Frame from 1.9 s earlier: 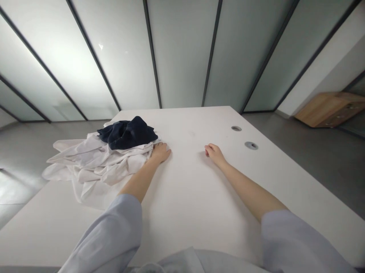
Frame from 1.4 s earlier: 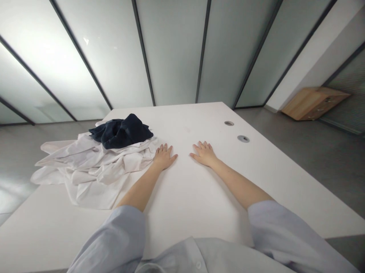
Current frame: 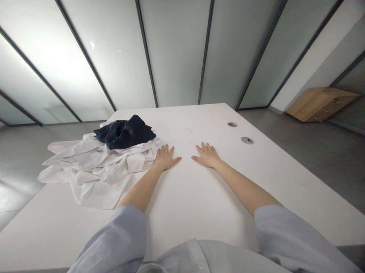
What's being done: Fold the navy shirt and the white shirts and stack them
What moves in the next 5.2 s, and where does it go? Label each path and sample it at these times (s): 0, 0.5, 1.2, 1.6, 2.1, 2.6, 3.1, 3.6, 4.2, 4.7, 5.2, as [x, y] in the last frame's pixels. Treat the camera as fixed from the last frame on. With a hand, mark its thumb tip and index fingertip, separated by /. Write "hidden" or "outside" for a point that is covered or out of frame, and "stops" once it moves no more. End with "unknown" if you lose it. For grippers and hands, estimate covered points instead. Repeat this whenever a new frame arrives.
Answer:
navy shirt: [125, 133] [125, 133] [125, 133] [125, 133] [125, 133] [125, 133] [125, 133] [125, 133] [125, 133] [124, 133] [182, 129]

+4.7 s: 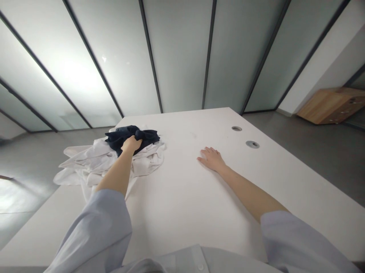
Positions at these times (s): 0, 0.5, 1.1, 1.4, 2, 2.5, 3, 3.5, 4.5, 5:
navy shirt: [131, 138] [185, 133] [198, 143] [199, 144] [200, 148] [200, 148] [199, 155] [196, 152] [191, 152] [193, 153]
left hand: [141, 140]/[136, 139] [181, 138]/[185, 133] [172, 148]/[168, 143] [184, 152]/[180, 154] [174, 151]/[170, 150] [183, 154]/[177, 150] [175, 150]/[169, 148] [181, 158]/[182, 148] [166, 150]/[167, 144] [179, 155]/[185, 148]
right hand: [199, 158]/[201, 151] [218, 144]/[216, 141] [205, 152]/[207, 149] [206, 151]/[209, 149] [196, 161]/[196, 162] [196, 162]/[194, 160] [193, 177]/[187, 162] [205, 154]/[204, 150] [209, 153]/[211, 151] [202, 156]/[203, 150]

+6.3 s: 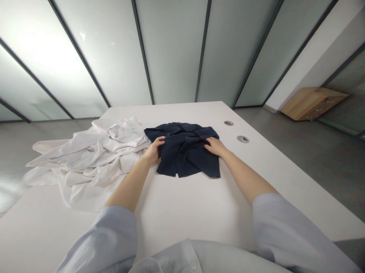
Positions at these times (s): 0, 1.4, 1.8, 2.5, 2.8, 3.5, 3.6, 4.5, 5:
navy shirt: [184, 149] [188, 158] [185, 151] [186, 155] [185, 153] [184, 153] [183, 152] [186, 158] [187, 157]
left hand: [163, 142]/[166, 137] [168, 140]/[163, 140] [167, 139]/[162, 135] [173, 148]/[167, 143] [168, 144]/[158, 138] [161, 145]/[158, 140] [159, 146]/[154, 139] [159, 170]/[165, 160] [161, 150]/[161, 149]
right hand: [204, 145]/[203, 140] [200, 153]/[202, 147] [199, 143]/[201, 138] [198, 149]/[202, 142] [199, 145]/[203, 140] [199, 145]/[202, 139] [199, 145]/[202, 140] [204, 150]/[206, 142] [198, 148]/[199, 143]

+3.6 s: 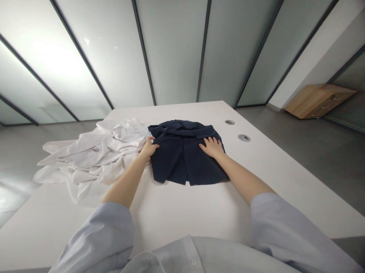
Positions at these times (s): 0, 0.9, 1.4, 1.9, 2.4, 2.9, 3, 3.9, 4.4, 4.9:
navy shirt: [185, 152] [187, 157] [188, 156] [190, 160] [189, 166] [191, 175] [191, 176] [188, 168] stops
left hand: [160, 146]/[156, 139] [161, 168]/[166, 159] [163, 149]/[163, 149] [180, 146]/[175, 139] [182, 157]/[179, 147] [183, 149]/[177, 147] [183, 146]/[179, 144] [183, 136]/[179, 126] [176, 141]/[169, 133] [180, 144]/[175, 138]
right hand: [200, 144]/[203, 139] [206, 149]/[207, 142] [199, 147]/[200, 142] [195, 160]/[198, 149] [195, 145]/[198, 137] [198, 145]/[202, 145] [196, 142]/[197, 144] [189, 131]/[188, 125] [212, 130]/[217, 131] [222, 126]/[220, 125]

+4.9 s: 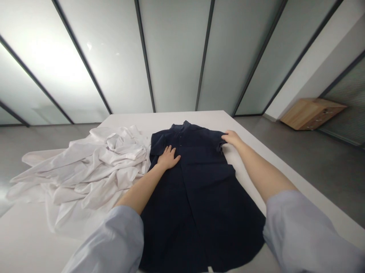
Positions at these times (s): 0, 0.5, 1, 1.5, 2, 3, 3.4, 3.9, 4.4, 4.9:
navy shirt: [191, 184] [192, 186] [191, 186] [190, 184] [189, 185] [190, 189] [186, 189] stops
left hand: [180, 156]/[175, 149] [180, 157]/[174, 149] [179, 157]/[172, 149] [179, 156]/[172, 149] [179, 156]/[172, 149] [183, 162]/[175, 152] [169, 152]/[163, 143] [147, 145]/[139, 143] [140, 139]/[135, 138] [166, 133]/[164, 133]
right hand: [224, 137]/[223, 137] [209, 146]/[213, 142] [225, 145]/[232, 145] [214, 137]/[214, 133] [201, 150]/[203, 145] [193, 158]/[195, 150] stops

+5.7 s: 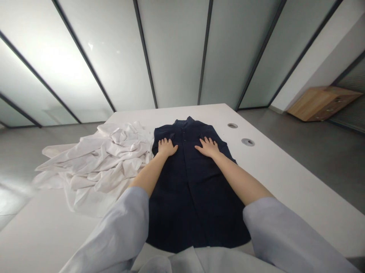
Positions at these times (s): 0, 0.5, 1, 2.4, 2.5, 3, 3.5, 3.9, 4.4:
navy shirt: [189, 176] [188, 171] [189, 174] [191, 183] [191, 185] [191, 187] stops
left hand: [177, 146]/[169, 140] [176, 140]/[170, 135] [176, 146]/[173, 140] [174, 148]/[172, 142] [175, 152]/[172, 145] [171, 139]/[170, 136] [172, 138]/[173, 137] [173, 134]/[172, 135] [167, 139]/[166, 142]
right hand: [195, 146]/[199, 140] [196, 141]/[199, 135] [201, 143]/[202, 140] [200, 146]/[201, 141] [201, 150]/[201, 145] [203, 138]/[202, 137] [199, 136]/[196, 136] [199, 134]/[197, 135] [198, 138]/[198, 136]

